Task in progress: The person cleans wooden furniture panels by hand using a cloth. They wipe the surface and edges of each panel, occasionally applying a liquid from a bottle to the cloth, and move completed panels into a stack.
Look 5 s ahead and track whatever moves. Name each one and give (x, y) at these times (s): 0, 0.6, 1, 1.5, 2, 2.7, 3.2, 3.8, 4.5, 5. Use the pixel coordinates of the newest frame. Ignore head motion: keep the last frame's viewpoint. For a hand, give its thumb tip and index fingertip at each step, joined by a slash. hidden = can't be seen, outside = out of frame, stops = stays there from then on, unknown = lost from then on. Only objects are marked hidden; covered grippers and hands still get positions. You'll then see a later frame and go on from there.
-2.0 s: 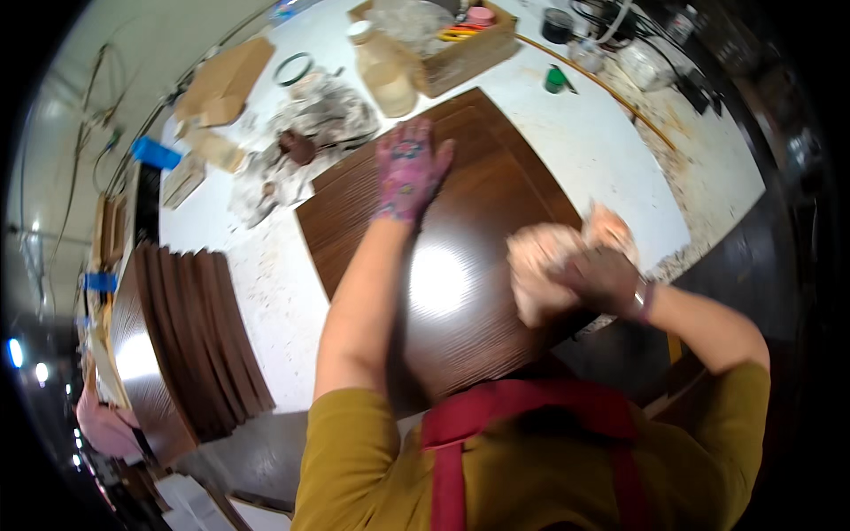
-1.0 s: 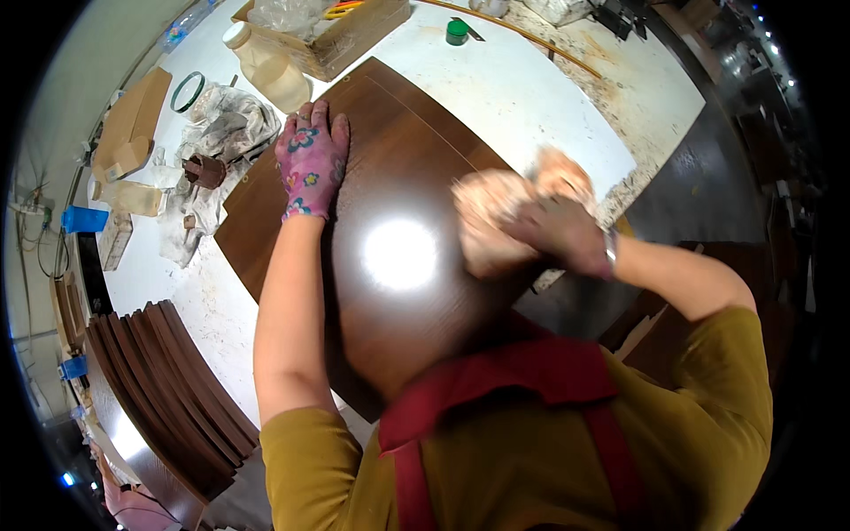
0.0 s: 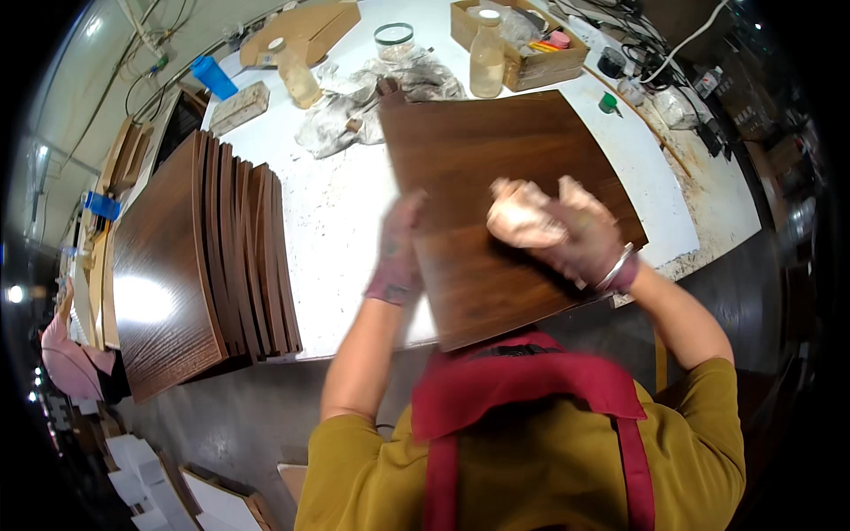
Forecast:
peach cloth rag: (538, 216) (759, 166) (665, 199) (525, 212) (489, 99) (630, 128) (591, 168) (633, 172) (647, 169) (647, 169)
dark wooden panel: (511, 212) (646, 162) (553, 188) (543, 190) (524, 194) (528, 200) (516, 198) (537, 194) (526, 195) (522, 197)
left hand: (417, 195)/(430, 192) (565, 160)/(549, 119) (482, 170)/(449, 146) (466, 187)/(452, 159) (469, 190)/(447, 163) (443, 167)/(413, 168) (446, 167)/(413, 160) (472, 124)/(460, 92) (479, 127)/(467, 126) (418, 109)/(418, 104)
right hand: (536, 243)/(529, 204) (724, 108)/(714, 119) (632, 171)/(628, 177) (511, 253)/(506, 251) (465, 112)/(459, 101) (615, 126)/(608, 128) (568, 178)/(563, 173) (625, 184)/(624, 173) (589, 163)/(585, 137) (587, 159)/(585, 135)

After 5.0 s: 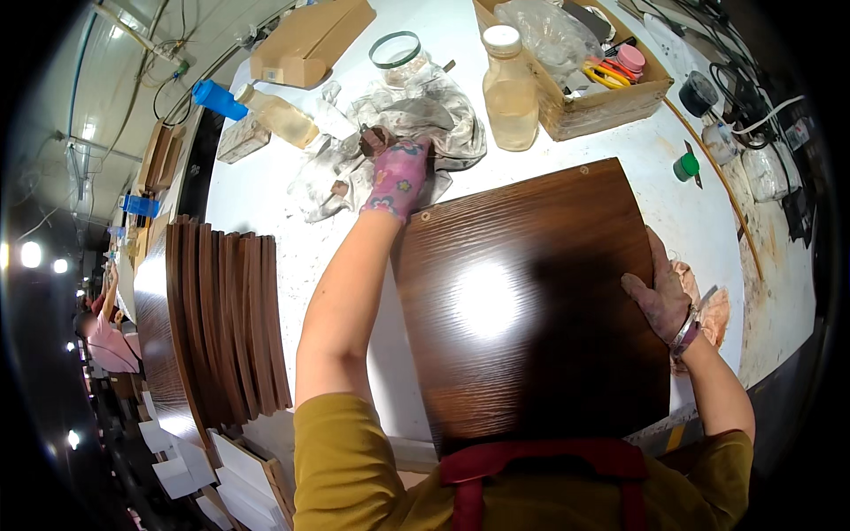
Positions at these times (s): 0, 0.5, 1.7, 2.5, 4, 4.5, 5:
left hand: (421, 160)/(423, 151) (427, 166)/(428, 162) (405, 157)/(407, 161) (377, 143)/(374, 149) (336, 133)/(341, 132) (365, 130)/(358, 133) (366, 136)/(356, 136)

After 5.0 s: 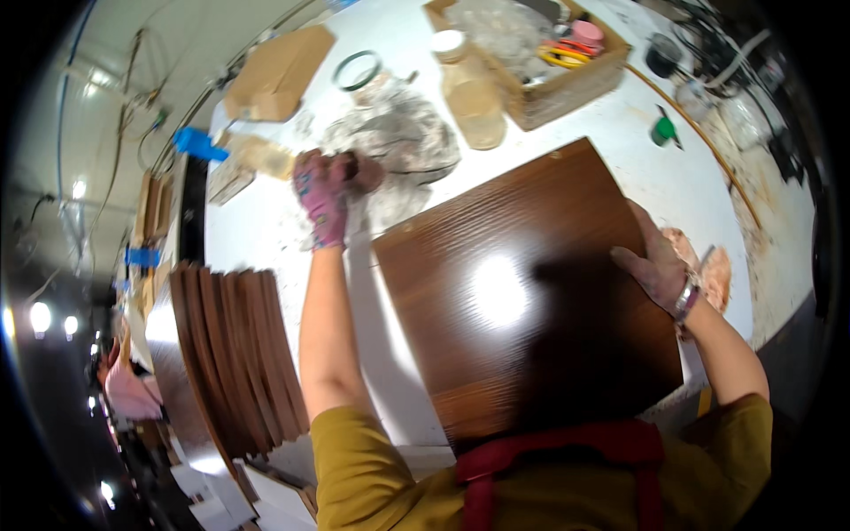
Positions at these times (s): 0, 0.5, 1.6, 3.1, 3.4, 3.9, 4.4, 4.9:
peach cloth rag: (704, 272) (704, 272) (704, 272) (704, 272) (704, 272) (704, 272) (673, 269) (557, 150)
dark wooden panel: (529, 295) (543, 287) (525, 293) (563, 284) (565, 284) (551, 297) (551, 297) (539, 309)
thin touch-up brush: hidden hidden (338, 182) (556, 126) (558, 125) hidden hidden hidden
left hand: (341, 161)/(332, 163) (324, 166)/(316, 169) (324, 162)/(320, 171) (547, 110)/(539, 116) (548, 105)/(542, 115) (373, 119)/(365, 120) (436, 152)/(419, 127) (514, 195)/(486, 170)
right hand: (618, 256)/(628, 202) (614, 254)/(620, 201) (616, 251)/(627, 201) (608, 252)/(621, 204) (608, 253)/(622, 203) (643, 242)/(652, 205) (683, 285)/(686, 262) (560, 171)/(554, 132)

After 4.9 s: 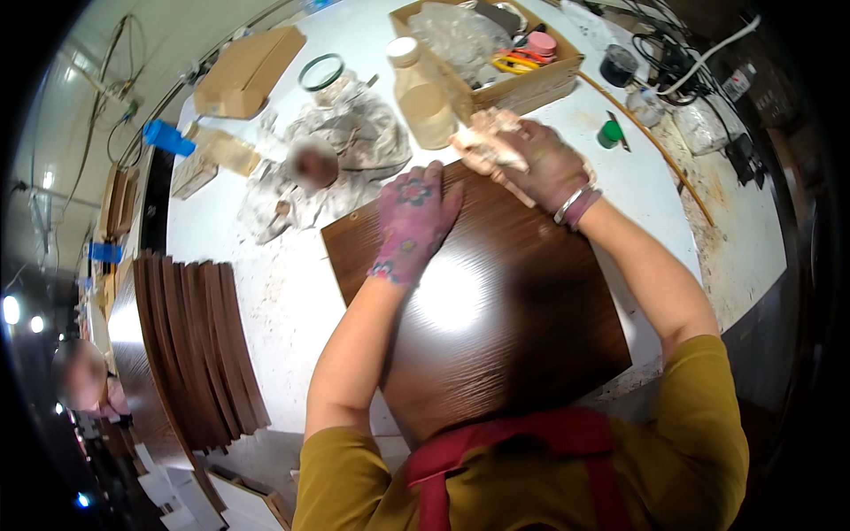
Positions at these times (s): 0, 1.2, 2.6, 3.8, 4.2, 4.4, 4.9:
peach cloth rag: (498, 149) (635, 202) (602, 384) (625, 223) (610, 171) (419, 287) (342, 356)
dark wooden panel: (478, 292) (463, 331) (463, 331) hidden hidden hidden hidden
dark wooden panel: (137, 358) (137, 358) (153, 387) (467, 330) (459, 320) (436, 313) (457, 289)
left hand: (457, 191)/(432, 168) (327, 227)/(303, 205) (156, 462)/(160, 453) (396, 431)/(395, 407) (396, 419)/(389, 380) (387, 408)/(373, 374) (393, 403)/(382, 373)
right hand: (502, 170)/(498, 134) (640, 191)/(639, 180) (175, 369)/(182, 346) (615, 242)/(610, 221) (585, 172)/(565, 161) (416, 300)/(417, 286) (362, 300)/(344, 297)

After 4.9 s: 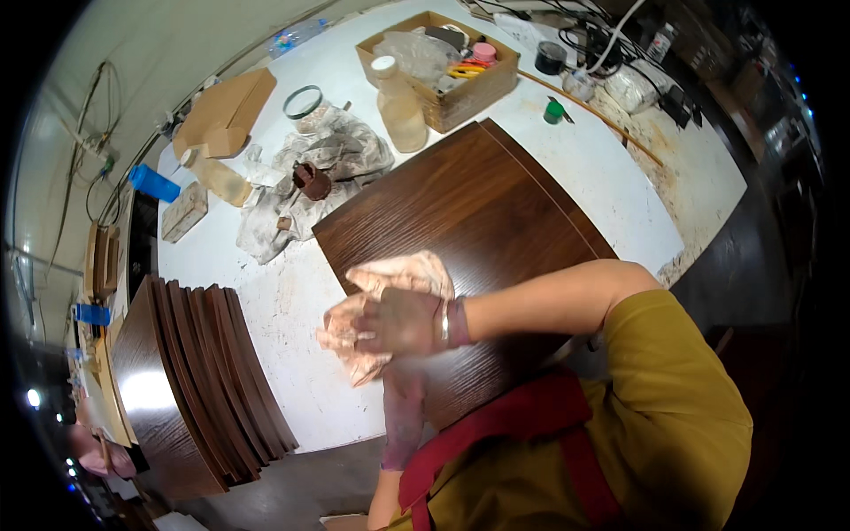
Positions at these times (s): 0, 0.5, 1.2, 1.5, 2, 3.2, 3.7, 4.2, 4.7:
peach cloth rag: (379, 305) (605, 180) (509, 158) (498, 147) (508, 150) (659, 240) (643, 228) (674, 205) (492, 130)
dark wooden panel: (458, 259) (489, 265) (470, 256) (466, 254) (464, 251) (480, 264) (525, 262) (525, 262) (491, 253)
left hand: (424, 375)/(405, 352) (417, 227)/(406, 189) (447, 151)/(427, 150) (456, 147)/(437, 151) (459, 149)/(440, 150) (449, 140)/(439, 122) (620, 193)/(615, 197) (484, 153)/(465, 125) (461, 153)/(433, 144)
right hand: (382, 267)/(365, 267) (615, 195)/(613, 172) (514, 178)/(512, 166) (505, 159)/(507, 152) (516, 163)/(515, 154) (668, 225)/(651, 222) (671, 203)/(654, 190) (682, 226)/(679, 196) (495, 137)/(495, 131)

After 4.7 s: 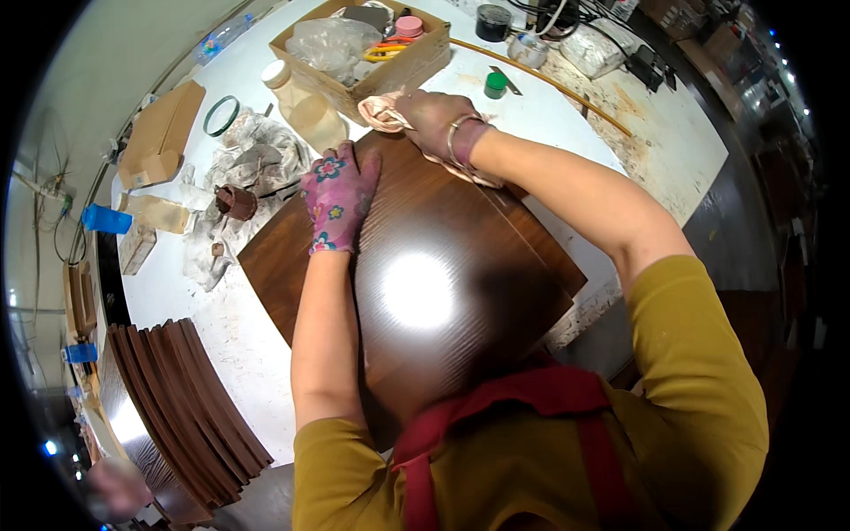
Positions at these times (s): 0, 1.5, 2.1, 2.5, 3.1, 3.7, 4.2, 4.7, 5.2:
peach cloth rag: (405, 122) (402, 119) (591, 191) (537, 223) (532, 168) (483, 230) (546, 183) (535, 189) (491, 203)
dark wooden panel: (405, 279) (406, 262) (416, 273) (388, 283) (381, 293) (384, 288) (372, 296) (433, 281) (423, 270)
left hand: (374, 154)/(346, 147) (355, 156)/(330, 158) (356, 156)/(329, 149) (278, 320)/(270, 317) (308, 295)/(264, 271) (414, 234)/(387, 198) (247, 317)/(211, 312) (299, 292)/(259, 281) (463, 211)/(438, 175)
right hand: (413, 128)/(414, 120) (412, 120)/(413, 128) (578, 181)/(574, 156) (523, 216)/(522, 187) (526, 185)/(522, 159) (488, 237)/(486, 228) (523, 163)/(516, 148) (518, 169)/(514, 163) (500, 208)/(503, 201)

